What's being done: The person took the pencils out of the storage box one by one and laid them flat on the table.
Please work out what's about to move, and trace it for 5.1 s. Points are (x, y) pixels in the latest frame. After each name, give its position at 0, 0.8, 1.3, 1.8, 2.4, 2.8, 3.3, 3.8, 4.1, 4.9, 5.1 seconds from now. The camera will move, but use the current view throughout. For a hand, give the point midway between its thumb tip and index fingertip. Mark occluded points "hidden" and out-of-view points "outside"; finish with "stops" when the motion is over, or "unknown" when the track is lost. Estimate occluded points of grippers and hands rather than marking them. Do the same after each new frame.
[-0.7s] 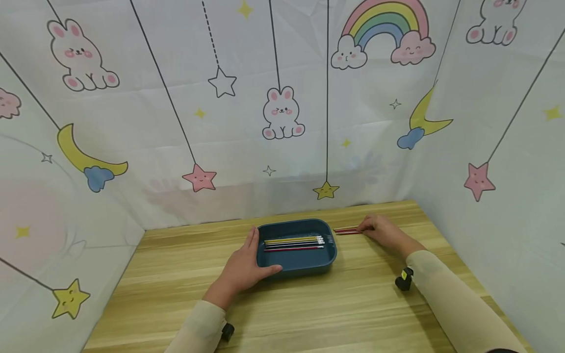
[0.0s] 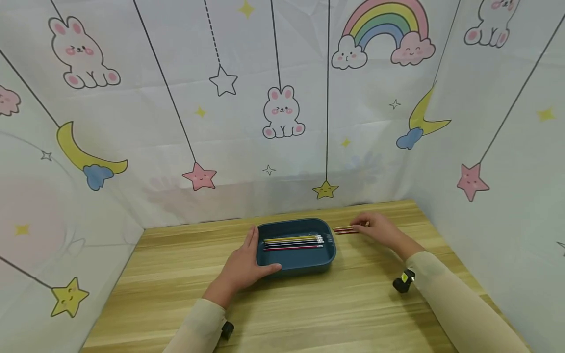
red striped pencil: (293, 248) (293, 248) (293, 248) (292, 248) (293, 249) (292, 249) (292, 247) (292, 244) (298, 241) (332, 228) (340, 225)
right hand: (344, 225) (291, 242) (287, 246) (286, 248) (287, 247) (287, 248) (286, 247) (287, 242) (293, 238) (328, 227) (335, 225)

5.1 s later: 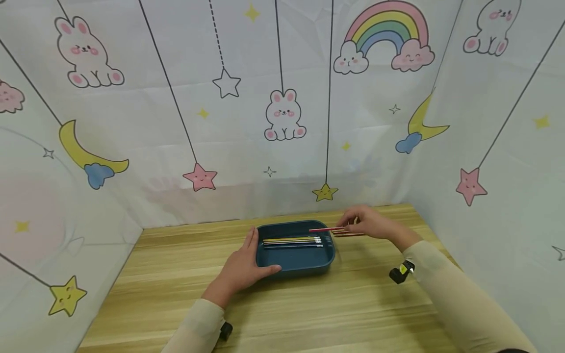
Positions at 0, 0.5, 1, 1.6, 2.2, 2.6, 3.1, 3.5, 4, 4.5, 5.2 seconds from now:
red striped pencil: (340, 227) (357, 225) (364, 230) (365, 235) stops
right hand: (334, 227) (349, 225) (356, 229) (358, 234) (357, 235) (356, 235) (356, 234) (356, 233) (337, 225) (304, 232) (289, 246)

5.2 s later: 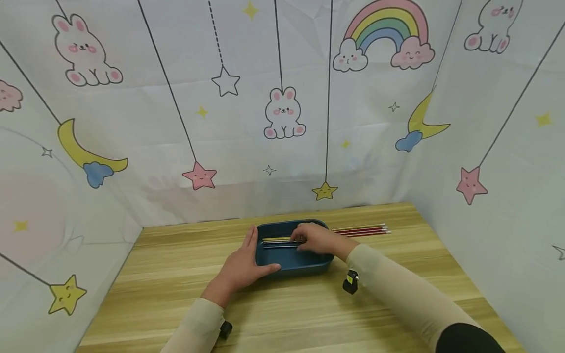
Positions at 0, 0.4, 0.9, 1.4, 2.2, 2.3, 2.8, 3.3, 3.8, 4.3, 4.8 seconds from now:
dark blue pencil: (292, 246) (292, 246) (292, 247) (292, 248) (292, 241) (293, 241) (303, 236) (319, 229) (334, 226) (345, 226) (358, 226)
right hand: (289, 245) (287, 247) (285, 247) (285, 247) (286, 240) (287, 239) (295, 236) (311, 229) (327, 227) (337, 225) (349, 226)

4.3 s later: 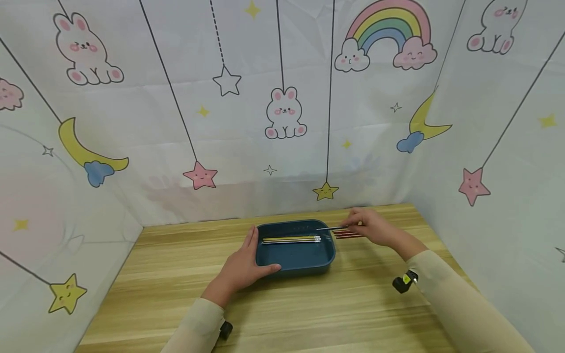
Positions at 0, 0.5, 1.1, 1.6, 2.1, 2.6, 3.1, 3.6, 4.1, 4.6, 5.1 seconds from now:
dark blue pencil: (346, 227) (359, 227) (365, 231) (365, 236) (365, 237) (364, 237) (365, 237) (369, 240) stops
right hand: (338, 226) (350, 226) (357, 230) (357, 235) (355, 236) (355, 236) (355, 236) (349, 231) (317, 230) (292, 237) (285, 242)

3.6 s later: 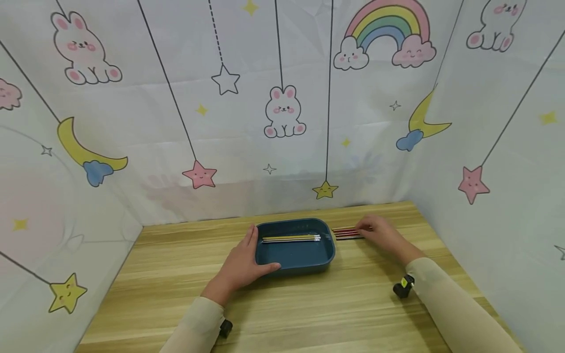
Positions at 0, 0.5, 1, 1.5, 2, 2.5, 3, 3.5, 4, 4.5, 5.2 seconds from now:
dark blue pencil: (290, 241) (290, 241) (290, 241) (290, 241) (290, 241) (291, 243) (291, 246) (289, 247) (288, 245) (297, 239) (324, 233)
right hand: (349, 230) (316, 229) (292, 236) (284, 241) (286, 242) (286, 244) (286, 244) (284, 246) (283, 244) (293, 238) (321, 232)

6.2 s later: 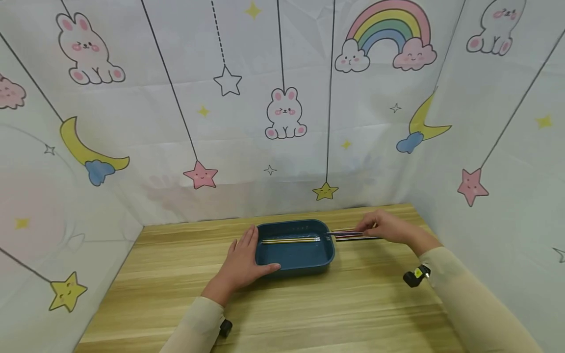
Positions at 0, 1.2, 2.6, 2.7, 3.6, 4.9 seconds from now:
dark blue pencil: (358, 232) (365, 240) stops
right hand: (352, 232) (361, 238) (359, 238) (359, 239) (358, 236) (294, 237)

